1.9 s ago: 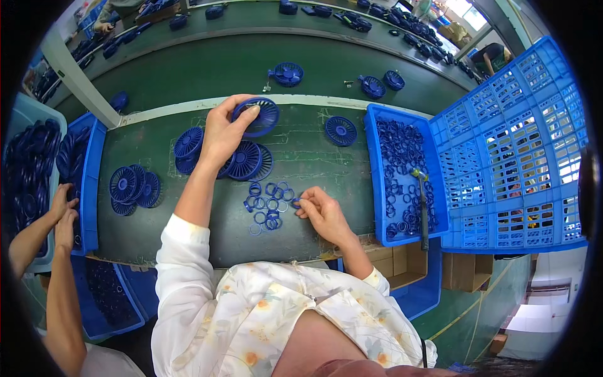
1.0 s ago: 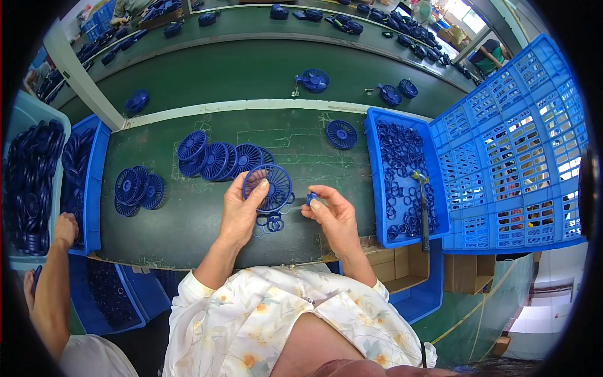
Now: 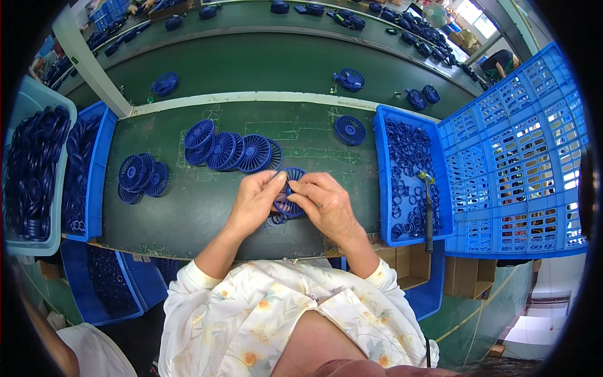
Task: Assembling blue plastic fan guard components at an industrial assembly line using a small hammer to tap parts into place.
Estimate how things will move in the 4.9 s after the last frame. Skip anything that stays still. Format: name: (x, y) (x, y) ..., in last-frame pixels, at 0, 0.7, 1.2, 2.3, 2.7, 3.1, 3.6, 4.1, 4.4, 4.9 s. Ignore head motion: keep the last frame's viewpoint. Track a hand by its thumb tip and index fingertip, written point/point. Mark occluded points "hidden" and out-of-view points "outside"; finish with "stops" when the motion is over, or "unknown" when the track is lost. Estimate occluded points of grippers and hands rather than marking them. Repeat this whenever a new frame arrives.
blue round fan guard: (290, 192) (304, 113) (310, 113) stops
blue round fan guard: (253, 154) hidden hidden (268, 156) (285, 138) (283, 160) (287, 177) (290, 181) (293, 178) (274, 103)
small blue plastic ring: hidden (294, 190) (298, 191) (307, 204) (318, 194) (311, 175) (288, 176) hidden hidden hidden
left hand: (283, 173)/(291, 184) (301, 122)/(300, 111) (299, 137)/(302, 113) (274, 180)/(286, 139) (280, 148)/(285, 110) (272, 159)/(280, 152) (278, 171)/(288, 170) (283, 161)/(290, 177) (297, 173)/(299, 169) (276, 114)/(277, 101)
right hand: (293, 198)/(294, 187) (301, 200)/(298, 193) (300, 203)/(302, 197) (309, 205)/(305, 201) (319, 193)/(316, 184) (308, 182)/(308, 168) (293, 183)/(294, 167) (293, 186)/(293, 174) (297, 185)/(300, 164) (304, 215)/(309, 207)

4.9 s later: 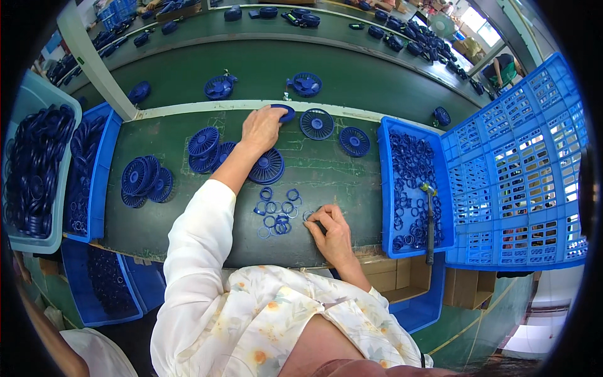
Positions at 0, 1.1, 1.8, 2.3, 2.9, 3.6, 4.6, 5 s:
blue round fan guard: (224, 156) (267, 175) (295, 192) (295, 206) (315, 194) (356, 186) stops
blue round fan guard: (266, 166) (266, 166) (266, 166) (266, 166) (266, 166) (274, 155) (287, 183) (288, 189)
small blue plastic ring: (309, 217) (314, 204) (295, 194) hidden hidden hidden hidden hidden
small blue plastic ring: hidden hidden hidden hidden hidden (292, 195) (311, 195) (297, 191)
left hand: (283, 124)/(284, 110) (269, 186)/(276, 161) (283, 179)/(289, 182) (290, 187)/(295, 196) (316, 194)/(318, 178) (276, 175)/(263, 136) (278, 173)/(282, 172) (274, 180)/(281, 181)
right hand: (307, 225)/(313, 218) (317, 205)/(314, 194) (299, 201)/(303, 184) (296, 212)/(297, 199) (318, 196)/(319, 180) (300, 206)/(298, 196) (315, 195)/(310, 184) (297, 198)/(300, 184)

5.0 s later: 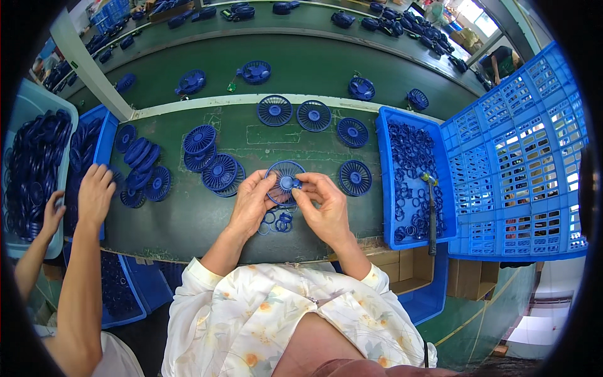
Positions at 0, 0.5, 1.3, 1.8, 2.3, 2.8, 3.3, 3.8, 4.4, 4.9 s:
blue round fan guard: (285, 182) (292, 189) (311, 176) (313, 155) (322, 153) stops
blue round fan guard: (220, 172) (220, 172) (220, 172) (220, 172) (227, 167) (235, 162) (273, 187) (280, 195) (275, 151) (285, 147)
small blue plastic ring: hidden hidden hidden (300, 194) (314, 196) (305, 200) (294, 187) (280, 190) hidden hidden
left hand: (272, 174)/(279, 175) (283, 183)/(287, 181) (309, 172)/(306, 163) (307, 165)/(316, 155) (254, 190)/(266, 144) (253, 189)/(245, 139) (263, 171)/(271, 178) (273, 179)/(280, 184) (280, 158)/(274, 145) (270, 169)/(282, 147)
right hand: (295, 191)/(298, 177) (294, 195)/(296, 182) (314, 170)/(307, 161) (302, 203)/(301, 196) (316, 193)/(316, 192) (304, 197)/(299, 191) (295, 195)/(293, 178) (284, 198)/(283, 187) (305, 188)/(307, 175) (288, 214)/(284, 203)

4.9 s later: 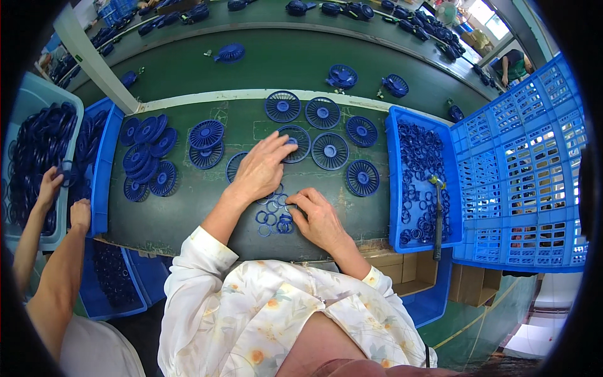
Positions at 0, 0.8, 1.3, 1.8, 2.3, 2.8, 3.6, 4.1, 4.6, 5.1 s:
blue round fan guard: (239, 168) (231, 177) (250, 179) (266, 182) (273, 183) (278, 185) (252, 116) (246, 107) stops
blue round fan guard: (206, 135) (206, 135) (206, 135) (206, 135) (206, 135) (206, 135) (206, 135) (208, 133) (249, 167) (270, 184)
small blue plastic ring: (291, 205) (301, 192) (296, 190) (296, 186) (284, 179) (280, 181) hidden hidden hidden hidden
small blue plastic ring: hidden hidden hidden hidden hidden hidden (293, 208) (305, 201) (319, 199) (327, 194)
left hand: (277, 166)/(290, 144) (246, 187)/(233, 155) (258, 172)/(254, 170) (259, 168)/(269, 170) (266, 176)/(272, 173) (274, 182)/(279, 173) (249, 128)/(253, 113) (225, 144)/(204, 115) (242, 153)/(262, 148) (255, 181)/(285, 161)
right hand: (293, 212)/(290, 201) (300, 198)/(299, 182) (302, 192)/(296, 178) (294, 196)/(293, 176) (284, 188)/(286, 170) (285, 189)/(286, 176) (298, 218)/(296, 210) (309, 206)/(310, 204) (318, 197)/(315, 190) (332, 196)/(328, 183)

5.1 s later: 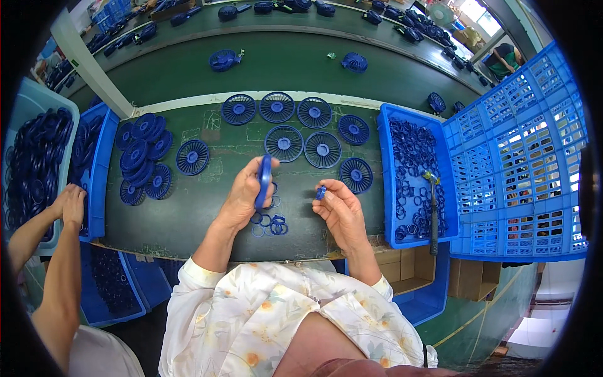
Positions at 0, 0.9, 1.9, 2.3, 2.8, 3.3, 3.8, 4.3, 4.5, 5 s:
blue round fan guard: (264, 182) (287, 191) (319, 183) stops
blue round fan guard: (192, 157) (192, 157) (192, 157) (192, 157) (192, 157) (217, 166) (249, 178) (263, 186) (266, 190) (265, 193)
small blue plastic ring: (321, 192) (287, 192) hidden hidden hidden hidden hidden hidden hidden hidden
small blue plastic ring: hidden hidden hidden hidden hidden (286, 200) (288, 198) (270, 187) (269, 189) hidden
left hand: (249, 180)/(278, 160) (277, 178)/(287, 180) (316, 192)/(327, 177) (271, 177)/(287, 162) (208, 170)/(187, 143) (215, 161)/(219, 165) (231, 169)/(248, 171) (251, 178)/(264, 177) (256, 180)/(268, 181) (266, 175)/(273, 179)
right hand: (326, 194)/(322, 181) (289, 202)/(290, 185) (324, 207)/(330, 200) (296, 213)/(294, 206) (283, 208)/(281, 202) (291, 199)/(288, 195) (288, 198)/(285, 190) (275, 196)/(274, 179) (275, 197)/(275, 182) (274, 199)/(271, 185)

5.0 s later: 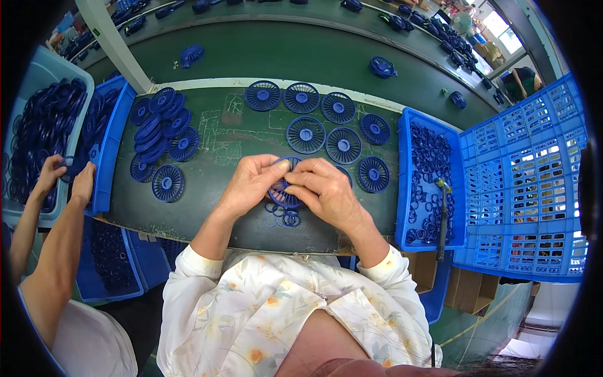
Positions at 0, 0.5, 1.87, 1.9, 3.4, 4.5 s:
blue round fan guard: (286, 182) (251, 134) (260, 133) stops
blue round fan guard: (183, 143) (183, 143) (275, 170) (278, 171) (225, 116) (225, 116)
small blue plastic ring: hidden (290, 175) (302, 183) (302, 182) (325, 177) (344, 196)
left hand: (286, 164)/(292, 169) (252, 142)/(248, 131) (258, 168)/(260, 166) (260, 170)/(262, 167) (209, 104)/(192, 88) (294, 224)/(295, 213)
right hand: (292, 189)/(290, 175) (298, 187)/(296, 179) (301, 190)/(297, 172) (301, 190)/(298, 172) (322, 186)/(325, 173) (348, 202)/(352, 189)

